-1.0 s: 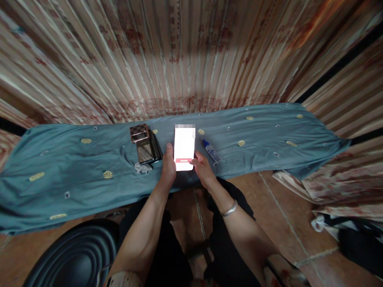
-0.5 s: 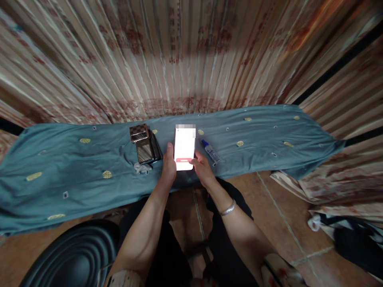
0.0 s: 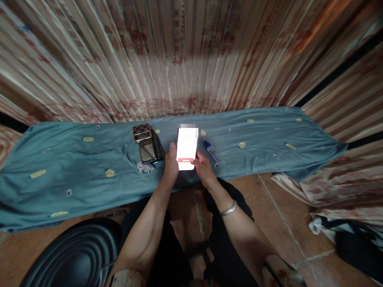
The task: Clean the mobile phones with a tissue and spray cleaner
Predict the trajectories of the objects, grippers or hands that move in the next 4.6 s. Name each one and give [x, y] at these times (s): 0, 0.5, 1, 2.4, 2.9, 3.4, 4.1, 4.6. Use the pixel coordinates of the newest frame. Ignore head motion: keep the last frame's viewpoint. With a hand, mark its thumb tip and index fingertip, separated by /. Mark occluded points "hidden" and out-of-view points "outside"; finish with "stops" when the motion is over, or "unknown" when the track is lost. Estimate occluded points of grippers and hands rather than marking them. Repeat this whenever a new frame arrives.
large black smartphone: [187, 147] [188, 147] [189, 147] [189, 147] [188, 148] [187, 146] [191, 149] [220, 141]
right hand: [190, 161]/[186, 152] [191, 161]/[187, 152] [191, 161]/[188, 154] [190, 162]/[186, 152] [189, 159]/[187, 149] [179, 163]/[194, 147] [180, 163]/[200, 144] [213, 156]/[231, 140]

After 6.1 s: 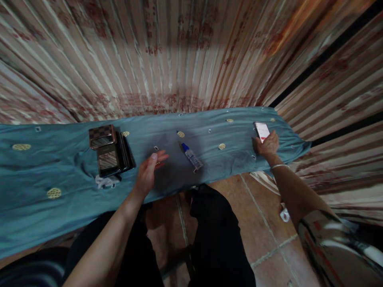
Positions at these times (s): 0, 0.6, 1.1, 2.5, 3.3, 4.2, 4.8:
spray bottle with blue cap: [191, 157] [191, 157] [191, 157] [175, 167] [162, 170] [163, 171] [163, 174]
white tissue: [107, 182] [107, 182] [107, 182] [132, 190] [138, 170] [140, 164] [143, 165]
left hand: [155, 152]/[166, 153] [158, 159]/[171, 162] [156, 167]/[160, 166] [123, 189]/[120, 182] [136, 172]/[135, 168] [142, 168]/[144, 161] [143, 167]/[144, 160]
right hand: [255, 138]/[273, 132] [173, 143]/[176, 124] [182, 148]/[182, 135] [164, 155]/[164, 159] [140, 166]/[146, 162] [150, 156]/[145, 149] [149, 167]/[144, 158]

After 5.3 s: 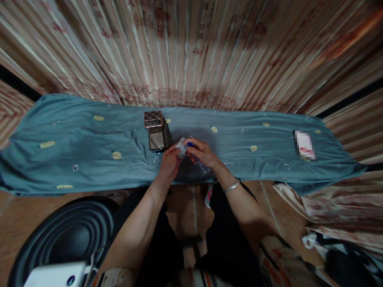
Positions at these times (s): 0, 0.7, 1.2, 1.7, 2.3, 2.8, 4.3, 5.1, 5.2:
spray bottle with blue cap: [199, 159] [198, 159] [213, 149] hidden hidden hidden [216, 152] stops
white tissue: [181, 148] [181, 148] [183, 148] [186, 149] [186, 142] [189, 141] [193, 136] [180, 139] [179, 140]
small glossy black phone: [156, 140] [156, 140] [156, 140] [156, 140] [159, 138] [157, 138] [183, 151] [183, 156] [182, 157]
left hand: [182, 149]/[183, 146] [182, 149]/[184, 146] [179, 148]/[178, 146] [180, 149]/[181, 145] [170, 144]/[159, 130] [165, 146]/[151, 126] [177, 148]/[183, 147] [182, 149]/[186, 142] [176, 147]/[185, 142]
right hand: [185, 149]/[183, 145] [185, 150]/[183, 146] [206, 142]/[207, 129] [192, 140]/[189, 146] [190, 141]/[190, 145] [193, 139]/[194, 145] [191, 141]/[191, 145] [187, 147]/[179, 139] [185, 149]/[177, 141]

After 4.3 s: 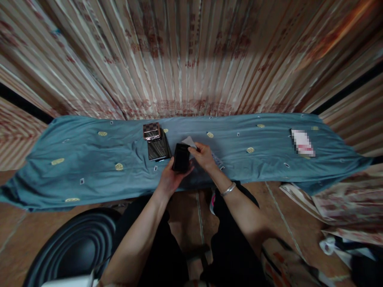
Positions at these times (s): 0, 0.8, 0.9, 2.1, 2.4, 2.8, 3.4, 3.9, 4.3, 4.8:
white tissue: [190, 143] [178, 147] [177, 148] [176, 146] [176, 147] [172, 148] [176, 143] [181, 140] [182, 139] [181, 147]
small glossy black phone: [181, 158] [182, 163] [180, 164] [173, 159] [174, 161] [172, 163] [174, 162] [177, 155] [177, 151] [175, 143]
left hand: [176, 156]/[181, 154] [180, 156]/[183, 150] [174, 154]/[182, 150] [159, 150]/[175, 144] [165, 150]/[180, 145] [161, 151]/[176, 146] [165, 151]/[179, 147] [172, 151]/[177, 147] [174, 147]/[180, 141] [169, 141]/[178, 138]
right hand: [188, 148]/[188, 152] [184, 154]/[176, 147] [183, 156]/[175, 149] [172, 167]/[174, 147] [173, 163]/[173, 144] [170, 169]/[168, 154] [173, 163]/[171, 147] [179, 152]/[180, 138] [178, 154]/[181, 139] [185, 158]/[177, 147]

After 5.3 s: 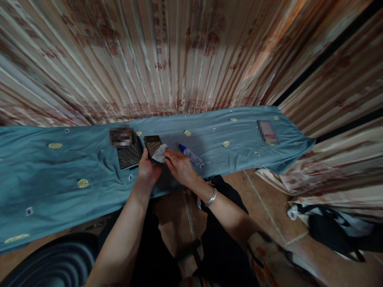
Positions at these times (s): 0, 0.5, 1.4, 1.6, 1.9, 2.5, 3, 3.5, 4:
white tissue: [160, 153] [156, 153] [160, 147] [158, 150] [162, 145] [166, 148] [157, 159] [169, 146] [168, 146]
small glossy black phone: [153, 147] [156, 145] [162, 160] [159, 159] [164, 160] [160, 155] [150, 153] [163, 157] [163, 158]
left hand: [146, 148]/[159, 142] [153, 150]/[161, 146] [160, 152]/[163, 144] [159, 152]/[162, 142] [164, 153]/[167, 150] [155, 151]/[160, 148] [142, 147]/[150, 146] [155, 152]/[159, 147] [166, 156]/[162, 149]
right hand: [165, 159]/[160, 154] [161, 160]/[154, 157] [165, 156]/[157, 147] [163, 158]/[155, 149] [169, 151]/[161, 141] [168, 151]/[163, 145] [161, 161]/[156, 156] [170, 146]/[167, 143] [169, 147]/[167, 144]

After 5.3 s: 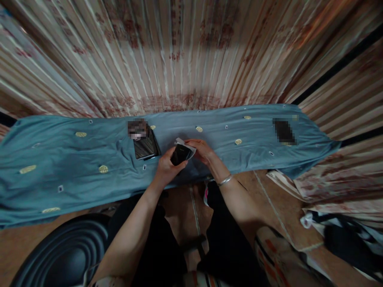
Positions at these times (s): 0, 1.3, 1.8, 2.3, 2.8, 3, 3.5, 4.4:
white tissue: [188, 146] [172, 145] [165, 156] [171, 147] [177, 142] [176, 143] [170, 153] [169, 156]
small glossy black phone: [180, 155] [170, 152] [160, 149] [169, 154] [173, 152] [170, 151] [164, 149] [165, 151]
left hand: [187, 162]/[182, 148] [169, 144]/[173, 143] [156, 141]/[162, 144] [169, 145]/[172, 143] [169, 146]/[172, 145] [165, 144]/[170, 144] [158, 142]/[165, 144] [164, 143]/[168, 146]
right hand: [183, 143]/[183, 143] [174, 151]/[167, 140] [168, 159]/[159, 150] [175, 152]/[166, 138] [179, 146]/[173, 136] [177, 148]/[172, 137] [173, 156]/[168, 147] [172, 158]/[167, 151]

